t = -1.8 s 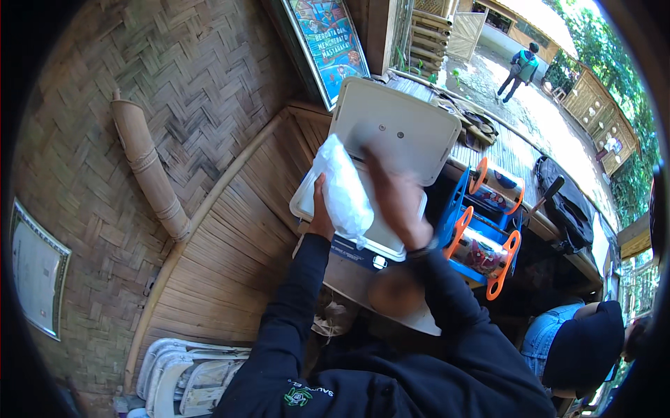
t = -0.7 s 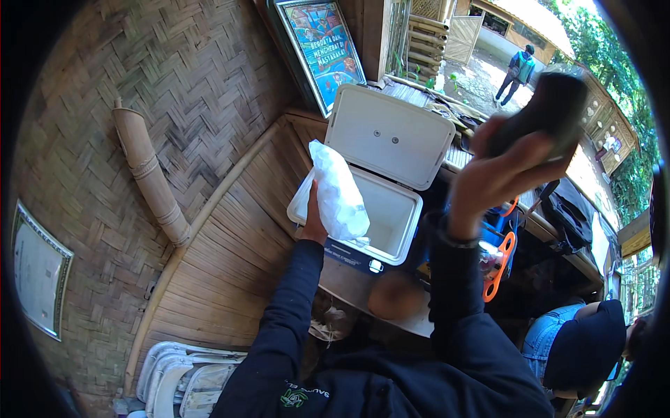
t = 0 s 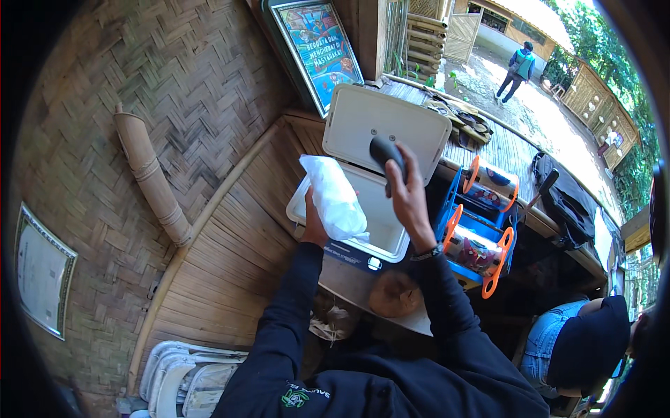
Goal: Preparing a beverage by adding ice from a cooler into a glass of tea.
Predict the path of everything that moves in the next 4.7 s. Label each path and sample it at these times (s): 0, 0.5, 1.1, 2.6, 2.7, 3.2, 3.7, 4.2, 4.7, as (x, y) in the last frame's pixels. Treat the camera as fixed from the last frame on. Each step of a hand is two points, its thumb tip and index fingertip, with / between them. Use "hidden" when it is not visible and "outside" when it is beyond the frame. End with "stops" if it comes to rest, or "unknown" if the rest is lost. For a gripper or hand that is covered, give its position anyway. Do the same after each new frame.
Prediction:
dark stone pestle: (388, 158) (355, 195) (398, 282) (421, 311) (420, 307) (424, 302) (430, 293) hidden hidden
left hand: (309, 186)/(337, 178) (306, 190)/(331, 183) (305, 191)/(324, 184) (308, 192)/(328, 189) (308, 192)/(327, 189) (313, 189)/(332, 191) (317, 190)/(335, 189) (321, 196)/(333, 193) (309, 186)/(307, 173)
right hand: (391, 164)/(398, 147) (350, 199)/(359, 183) (397, 292)/(403, 276) (417, 313)/(428, 302) (416, 311)/(427, 301) (421, 307)/(430, 299) (375, 280)/(391, 264) (349, 222)/(370, 195) (372, 206)/(373, 199)

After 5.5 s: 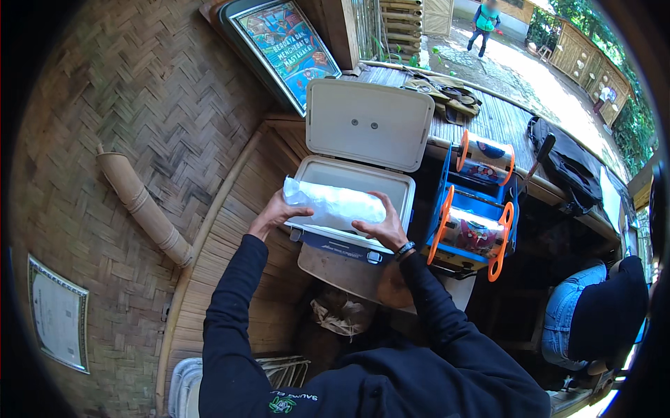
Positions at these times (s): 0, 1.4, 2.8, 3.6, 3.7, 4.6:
clear plastic ice bag: (334, 206) (332, 200) (346, 206) (348, 200) stops
left hand: (314, 214)/(310, 192) (317, 213)/(306, 184) (337, 215)/(326, 190) (343, 211)/(327, 189) stops
right hand: (356, 225)/(370, 196) (350, 214)/(370, 192) (348, 222)/(368, 197) (352, 208)/(376, 187) (351, 206)/(375, 186) (354, 216)/(371, 188)

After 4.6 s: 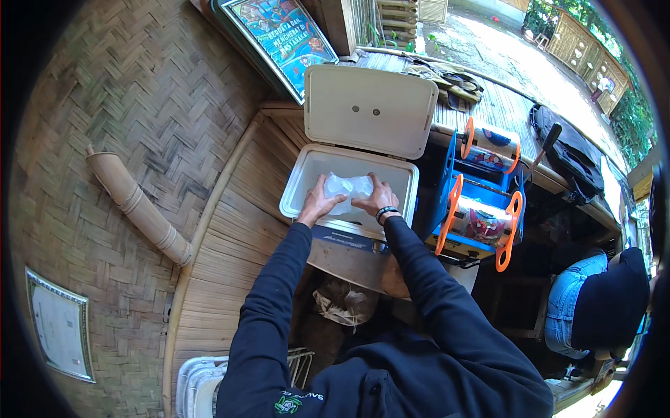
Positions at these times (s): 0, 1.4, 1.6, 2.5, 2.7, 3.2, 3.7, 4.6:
left hand: (345, 198)/(326, 178) (341, 197)/(323, 181) (347, 196)/(334, 183) (353, 202)/(340, 186) (350, 198)/(337, 183) (344, 196)/(327, 174) (339, 194)/(331, 183) (343, 192)/(338, 183)
right hand: (353, 205)/(370, 176) (357, 194)/(366, 186) (351, 196)/(372, 178) (353, 192)/(369, 176) (356, 185)/(370, 178) (375, 177)/(367, 189) (371, 182)/(364, 191) (366, 191)/(366, 186)

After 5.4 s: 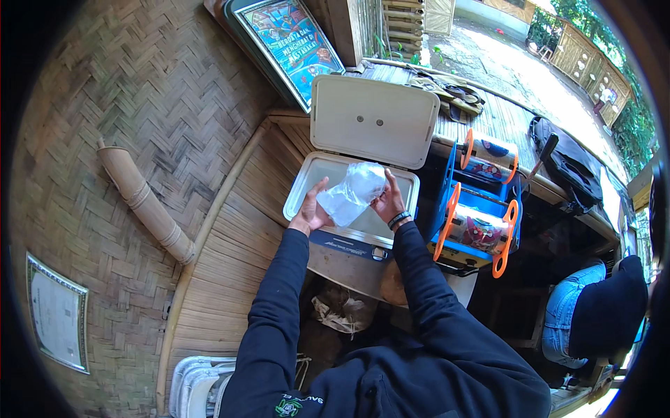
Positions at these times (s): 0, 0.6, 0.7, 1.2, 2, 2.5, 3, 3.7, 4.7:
clear plastic ice bag: (352, 192) (344, 208) (346, 208) (350, 206) (346, 205) (343, 216) (336, 220) (338, 218) (355, 216)
left hand: (325, 179)/(342, 188) (350, 176)/(349, 191) (352, 176)/(350, 190) (345, 185)/(340, 192) (346, 180)/(337, 190) (347, 201)/(332, 202) (341, 200)/(331, 205) (343, 199)/(333, 206) (353, 197)/(344, 202)
right hand: (383, 174)/(371, 176) (367, 182)/(360, 180) (368, 182)/(362, 180) (367, 193)/(375, 197) (365, 186)/(344, 194) (355, 183)/(344, 194) (351, 197)/(342, 199) (356, 188)/(346, 192) (370, 189)/(363, 192)

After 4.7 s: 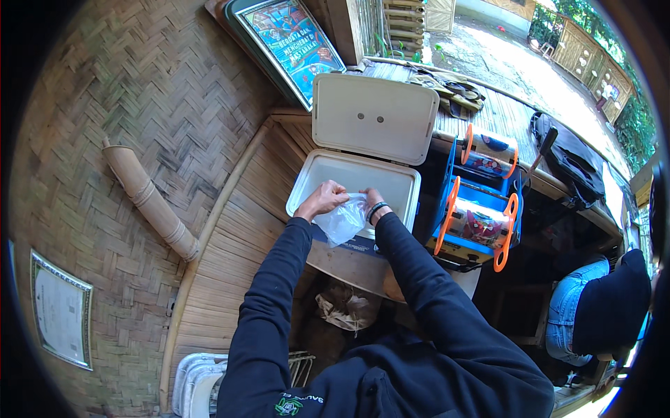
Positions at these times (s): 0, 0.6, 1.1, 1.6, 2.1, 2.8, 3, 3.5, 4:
clear plastic ice bag: (342, 218) (321, 205) (330, 201) (337, 197) (329, 199) (334, 189) (334, 191) (335, 199) (336, 189)
left hand: (339, 200)/(331, 205) (305, 194)/(311, 195) (316, 196)/(324, 196) (320, 185)/(330, 190) (321, 192)/(324, 194) (326, 191)/(325, 191) (333, 200)/(323, 196) (333, 204)/(324, 201) (326, 202)/(316, 200)
right hand: (356, 192)/(350, 195) (342, 197)/(330, 192) (345, 190)/(338, 196) (351, 185)/(353, 185) (341, 187)/(340, 184) (334, 196)/(348, 186) (335, 205)/(351, 195) (338, 202)/(346, 199) (342, 191)/(344, 192)

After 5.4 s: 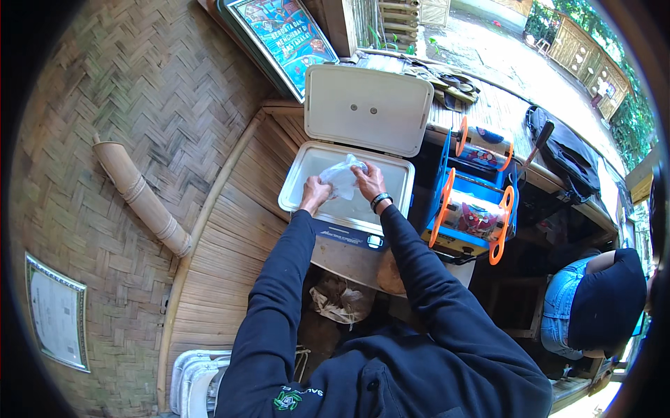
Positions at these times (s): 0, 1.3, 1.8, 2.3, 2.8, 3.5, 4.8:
clear plastic ice bag: (341, 176) (337, 190) (344, 189) (345, 191) (348, 186) (444, 322) outside
left hand: (331, 186)/(329, 185) (326, 179)/(326, 180) (335, 180)/(334, 181) (337, 197)/(335, 190) (343, 195)/(343, 180) (435, 317)/(441, 310) outside
right hand: (352, 166)/(355, 166) (347, 189)/(356, 190) (346, 196)/(348, 187) (349, 196)/(353, 189) (353, 190)/(360, 184) (443, 326)/(449, 315) outside

